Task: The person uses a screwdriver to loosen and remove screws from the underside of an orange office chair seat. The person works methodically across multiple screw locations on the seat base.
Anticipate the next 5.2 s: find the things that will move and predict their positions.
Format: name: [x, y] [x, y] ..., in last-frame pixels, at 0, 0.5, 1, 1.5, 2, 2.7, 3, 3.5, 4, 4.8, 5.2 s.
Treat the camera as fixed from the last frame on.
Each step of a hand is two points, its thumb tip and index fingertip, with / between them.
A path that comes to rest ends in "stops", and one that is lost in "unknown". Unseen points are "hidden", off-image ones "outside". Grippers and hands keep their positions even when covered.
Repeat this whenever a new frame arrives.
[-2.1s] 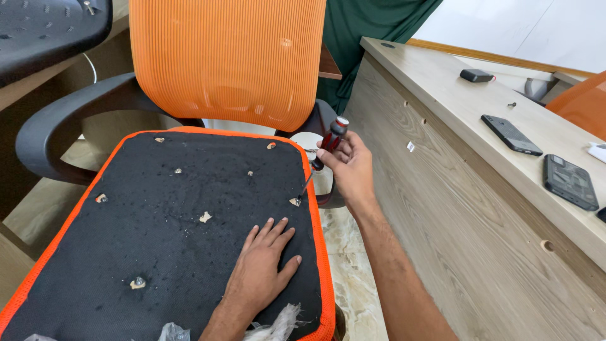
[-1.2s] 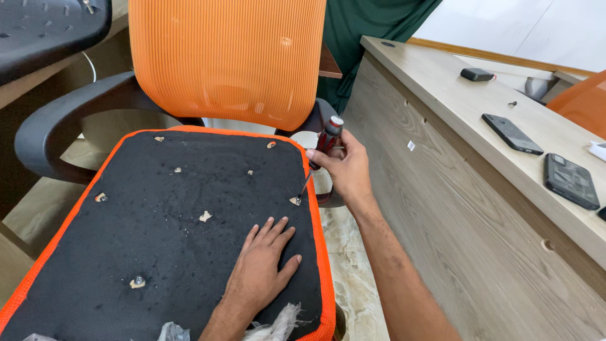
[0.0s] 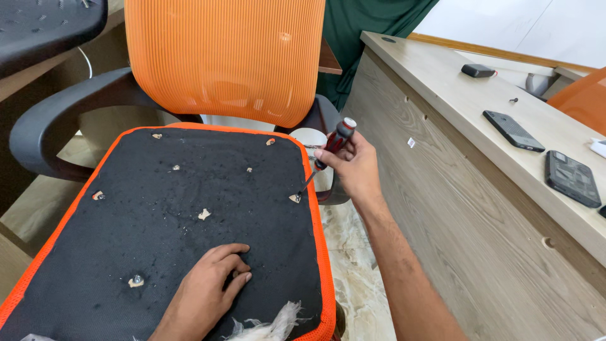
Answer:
red and black screwdriver: [326, 155] [332, 158] [323, 154] [323, 156] [330, 158] [331, 167] [331, 167] [330, 170] [334, 170] [334, 166] [333, 139]
small dark screw: [298, 194] [300, 196] [299, 194] [297, 195] [297, 197] [300, 194] [300, 194] [299, 195] [298, 195] [298, 195] [273, 132]
right hand: [321, 153]/[329, 137] [324, 152]/[338, 135] [317, 154]/[322, 137] [317, 155]/[324, 146] [323, 159]/[333, 150] [328, 162]/[336, 162] [328, 165]/[336, 165] [327, 171]/[331, 160] [335, 168]/[341, 151] [343, 168]/[346, 147] [358, 143]/[360, 134]

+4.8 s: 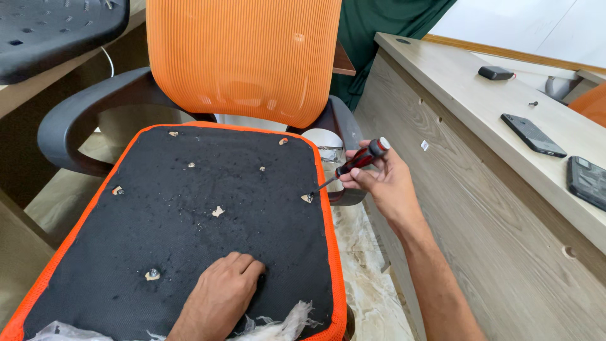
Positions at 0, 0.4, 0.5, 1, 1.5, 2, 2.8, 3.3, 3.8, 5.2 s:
red and black screwdriver: [348, 167] [349, 139] [341, 125] [337, 174] [287, 206] [265, 225] [267, 226] [263, 225] [277, 223] [281, 222]
small dark screw: [312, 194] [290, 131] [274, 108] [298, 208] [257, 251] [254, 268] stops
left hand: [254, 279]/[258, 272] [256, 279]/[260, 271] [257, 280]/[261, 272] [257, 274]/[263, 263] [257, 272]/[254, 258] [258, 271]/[250, 266] [261, 272]/[253, 266] [258, 273]/[251, 264] [258, 274]/[254, 264] [263, 272]/[258, 234]
right hand: [358, 168]/[361, 147] [374, 144]/[377, 134] [382, 135]/[379, 125] [349, 156]/[348, 148] [294, 186]/[295, 176] [257, 216]/[269, 200] [256, 228]/[264, 201] [259, 226]/[259, 196] [282, 222]/[276, 181] [269, 221]/[283, 190]

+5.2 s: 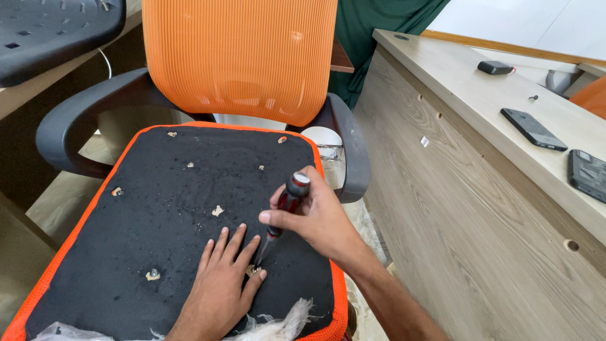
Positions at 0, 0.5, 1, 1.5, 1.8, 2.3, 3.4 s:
right hand: [266, 220]/[280, 189] [274, 222]/[271, 188] [279, 222]/[278, 192] [281, 211]/[284, 178] [280, 211]/[290, 182] [283, 219]/[276, 188] [282, 218]/[279, 183]

